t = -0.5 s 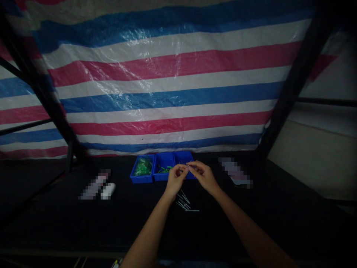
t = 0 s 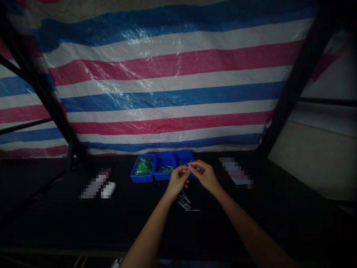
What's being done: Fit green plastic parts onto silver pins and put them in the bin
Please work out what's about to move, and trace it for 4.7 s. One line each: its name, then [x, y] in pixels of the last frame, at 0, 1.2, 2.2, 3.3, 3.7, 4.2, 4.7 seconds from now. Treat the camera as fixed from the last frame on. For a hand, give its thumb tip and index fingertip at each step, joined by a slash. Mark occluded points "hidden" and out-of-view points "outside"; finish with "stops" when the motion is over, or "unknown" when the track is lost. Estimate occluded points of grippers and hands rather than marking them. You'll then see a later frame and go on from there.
silver pin with small fitting: [189, 165] [191, 166] [187, 168] [190, 167] [191, 166] [191, 166] [196, 163]
left hand: [192, 171]/[191, 170] [193, 171]/[194, 171] [187, 166]/[187, 167] [191, 169]/[191, 168] [193, 172]/[191, 170] [190, 175]/[192, 172] [208, 201]/[202, 191]
right hand: [190, 167]/[188, 167] [192, 164]/[191, 166] [190, 172]/[189, 169] [191, 170]/[190, 168] [192, 166]/[191, 164] [193, 166]/[192, 165] [198, 164]/[197, 164]

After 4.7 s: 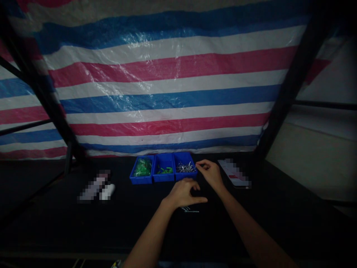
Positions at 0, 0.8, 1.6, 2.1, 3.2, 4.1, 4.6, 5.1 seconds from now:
thin silver pin: hidden [183, 168] [176, 164] [179, 165] [188, 171] stops
thin silver pin: hidden hidden hidden [184, 195] [205, 213] stops
left hand: [208, 202]/[201, 193] [185, 168]/[184, 177] [177, 164]/[180, 172] [179, 165]/[182, 174] [189, 173]/[189, 175] [190, 173]/[192, 171] [191, 173]/[191, 174] [190, 174]/[192, 176]
right hand: [197, 165]/[196, 165] [194, 168]/[192, 168] [185, 198]/[181, 191] [185, 197]/[182, 191] [190, 175]/[187, 167] [190, 173]/[187, 172] [191, 171]/[188, 167] [191, 170]/[188, 165]

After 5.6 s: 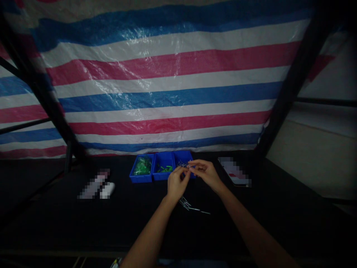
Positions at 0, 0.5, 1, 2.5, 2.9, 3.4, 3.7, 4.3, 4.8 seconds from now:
left hand: [190, 172]/[191, 175] [190, 172]/[192, 174] [191, 173]/[192, 174] [157, 170]/[154, 163] [103, 179]/[87, 173] [106, 178]/[94, 171] [106, 178]/[95, 174] [173, 209]/[178, 194] [204, 221]/[205, 221]
right hand: [190, 169]/[188, 164] [191, 166]/[189, 164] [190, 170]/[187, 165] [191, 167]/[190, 166] [191, 168]/[189, 168] [189, 170]/[186, 170] [188, 171]/[186, 170] [186, 172]/[186, 173] [189, 170]/[186, 168]

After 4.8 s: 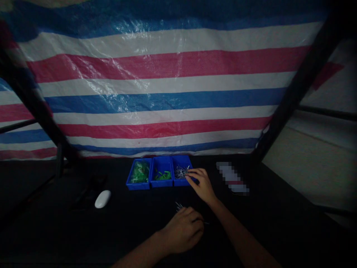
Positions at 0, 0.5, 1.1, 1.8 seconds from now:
thin silver pin: [206, 223] [207, 226] [185, 173] [181, 175]
left hand: [204, 235]/[205, 233] [208, 233]/[209, 227] [186, 175]/[187, 175] [183, 177]/[180, 174]
right hand: [188, 178]/[185, 176] [190, 177]/[187, 177] [196, 171]/[192, 170] [183, 178]/[180, 176]

